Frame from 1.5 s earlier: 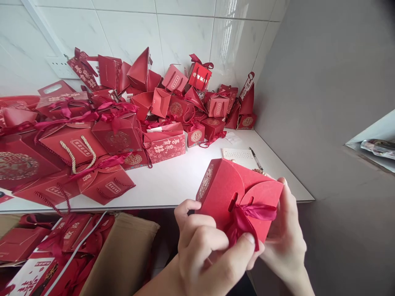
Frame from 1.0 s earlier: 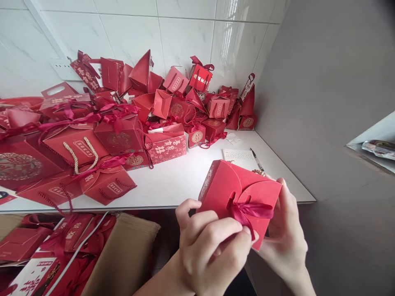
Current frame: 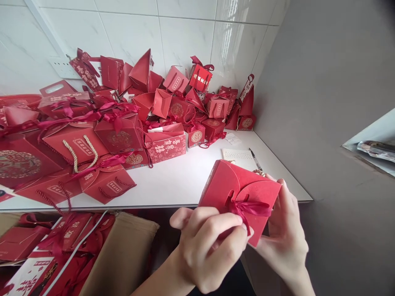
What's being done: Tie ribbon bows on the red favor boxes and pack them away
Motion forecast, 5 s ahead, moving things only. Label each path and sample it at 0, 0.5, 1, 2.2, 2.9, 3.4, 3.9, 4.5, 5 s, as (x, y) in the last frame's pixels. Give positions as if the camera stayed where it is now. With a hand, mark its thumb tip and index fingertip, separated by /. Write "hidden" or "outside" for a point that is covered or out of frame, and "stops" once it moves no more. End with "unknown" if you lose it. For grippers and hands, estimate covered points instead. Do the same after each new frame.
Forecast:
red favor box with gold rope handles: (239, 202) (241, 203) (239, 204) (239, 208) (239, 210) (216, 196) (190, 217) (163, 269) (174, 289)
left hand: (235, 222)/(244, 227) (238, 223)/(246, 232) (236, 226)/(244, 234) (233, 234)/(244, 246) (235, 238)/(247, 251) (163, 188)/(163, 183) (129, 256)/(150, 201) unknown
right hand: (238, 220)/(283, 184) (239, 222)/(289, 186) (235, 226)/(285, 187) (236, 232)/(286, 189) (237, 234)/(288, 191) (227, 190)/(206, 191) (212, 232)/(194, 197) (179, 282)/(179, 263) (189, 289)/(211, 280)

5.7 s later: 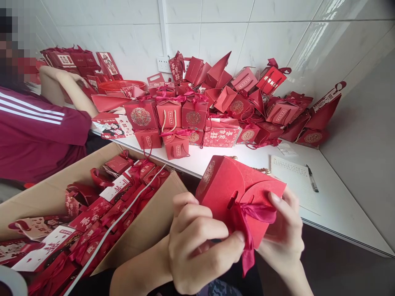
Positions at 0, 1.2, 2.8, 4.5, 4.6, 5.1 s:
pen with black grip: (312, 178) (312, 178) hidden (310, 179) (309, 179) (333, 165)
left hand: (227, 229)/(242, 235) (206, 256)/(213, 261) unknown
right hand: (236, 220)/(274, 196) (272, 200)/(245, 184) (204, 213)/(201, 199) (305, 161)/(309, 161) (302, 160)/(306, 161) (326, 154)/(322, 151)

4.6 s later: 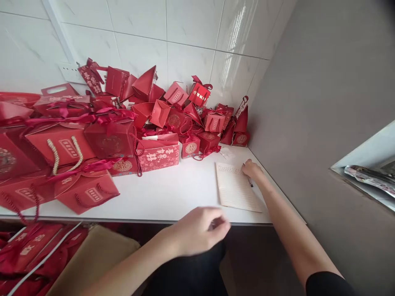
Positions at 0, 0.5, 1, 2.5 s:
pen with black grip: (249, 178) (259, 162) (267, 157) (244, 164)
left hand: (224, 231)/(224, 238) (220, 192)/(225, 184) (221, 196)/(228, 185) (229, 203)/(231, 190)
right hand: (240, 163)/(243, 163) (253, 155)/(250, 153) (250, 151)/(251, 153) (225, 168)/(231, 171)

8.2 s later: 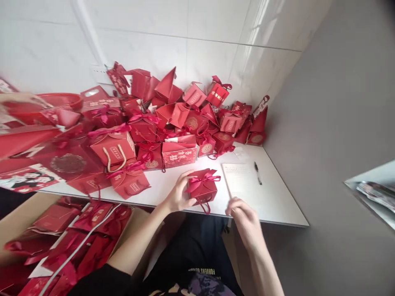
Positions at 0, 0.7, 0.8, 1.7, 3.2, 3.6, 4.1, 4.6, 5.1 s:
red favor box with red cord handles: (202, 187) (205, 201) (205, 200) (197, 204) (200, 197) (205, 193) (203, 195) (202, 198) (203, 199)
left hand: (196, 199)/(197, 178) (198, 207)/(199, 185) (200, 206)/(200, 185) (192, 196)/(200, 191) (200, 197)/(204, 189) (203, 188)/(205, 185) (197, 174)/(201, 178) (194, 189)/(191, 188) (197, 188)/(195, 193)

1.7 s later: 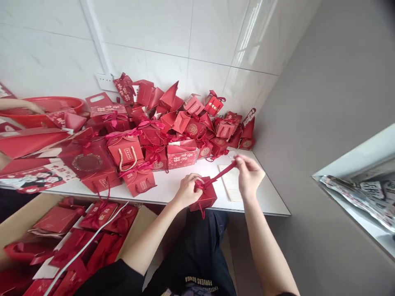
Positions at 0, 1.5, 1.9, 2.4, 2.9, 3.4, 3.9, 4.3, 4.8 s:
red favor box with red cord handles: (204, 194) (207, 188) (210, 185) stops
left hand: (197, 189)/(203, 186) (204, 190)/(207, 183) (206, 183)/(207, 180) (202, 171)/(204, 174) (199, 183)/(197, 182) (202, 182)/(200, 187) (189, 174)/(189, 176) (183, 174)/(193, 163) (208, 145)/(202, 159)
right hand: (235, 159)/(233, 158) (212, 184)/(209, 187) (226, 213)/(217, 213) (207, 183)/(204, 183) (209, 177)/(209, 180) (214, 178)/(212, 176) (215, 173)/(217, 168) (223, 156)/(219, 156) (222, 152)/(224, 149)

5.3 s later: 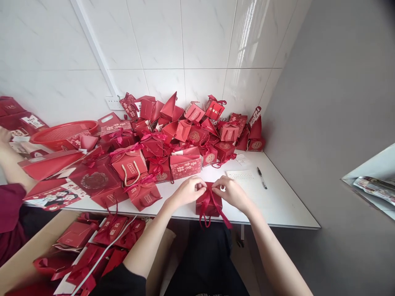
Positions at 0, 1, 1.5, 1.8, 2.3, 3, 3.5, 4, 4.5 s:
left hand: (205, 188)/(206, 190) (205, 187)/(204, 192) (205, 191)/(205, 193) (205, 189)/(205, 191) (204, 187)/(203, 191) (205, 188)/(205, 189) (205, 194)/(202, 193) (200, 181)/(203, 186) (189, 179)/(189, 182)
right hand: (214, 188)/(212, 191) (213, 191)/(213, 194) (212, 190)/(212, 193) (213, 188)/(213, 192) (214, 191)/(212, 193) (213, 192)/(211, 193) (214, 196)/(212, 196) (212, 187)/(212, 187) (214, 188)/(220, 190)

